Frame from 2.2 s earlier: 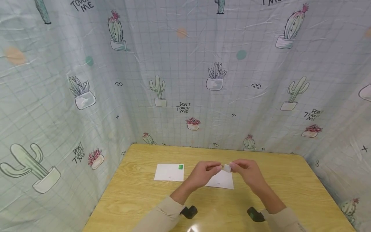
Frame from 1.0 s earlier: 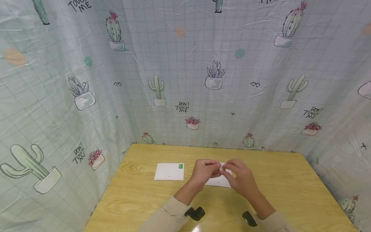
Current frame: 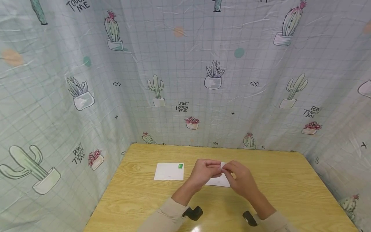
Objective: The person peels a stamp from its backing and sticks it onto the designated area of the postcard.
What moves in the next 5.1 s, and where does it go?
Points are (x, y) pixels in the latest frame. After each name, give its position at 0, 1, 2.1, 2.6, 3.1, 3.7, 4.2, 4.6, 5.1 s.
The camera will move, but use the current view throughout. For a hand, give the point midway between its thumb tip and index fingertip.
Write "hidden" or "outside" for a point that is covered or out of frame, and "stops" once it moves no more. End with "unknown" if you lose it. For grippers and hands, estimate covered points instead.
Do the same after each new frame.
small white stamp backing paper: (222, 168) (223, 167) (226, 166) (230, 166) (237, 164) (248, 164) (255, 168) (256, 172) (247, 191)
right hand: (222, 171) (224, 169) (229, 166) (233, 165) (241, 163) (252, 165) (258, 169) (258, 172) (251, 172)

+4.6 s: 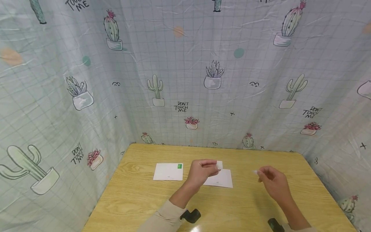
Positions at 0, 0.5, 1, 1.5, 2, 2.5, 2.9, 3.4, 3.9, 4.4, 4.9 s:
green postage stamp: (219, 165) (220, 165) (224, 166) stops
small white stamp backing paper: (256, 172) (246, 191) stops
left hand: (217, 165) (219, 165) (222, 166) (223, 166) (223, 167) (224, 167) stops
right hand: (257, 172) (251, 172) (233, 170) (229, 170) stops

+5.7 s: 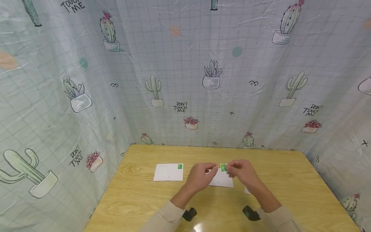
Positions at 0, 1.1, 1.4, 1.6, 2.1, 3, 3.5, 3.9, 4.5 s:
green postage stamp: (224, 168) (226, 171) (227, 172) (227, 172) (228, 173) (228, 174) (229, 172) stops
left hand: (217, 167) (210, 169) (209, 170) (208, 170) (208, 171) (208, 174) (207, 176) stops
right hand: (225, 169) (228, 172) (228, 173) (228, 173) (229, 174) (229, 175) (230, 174) stops

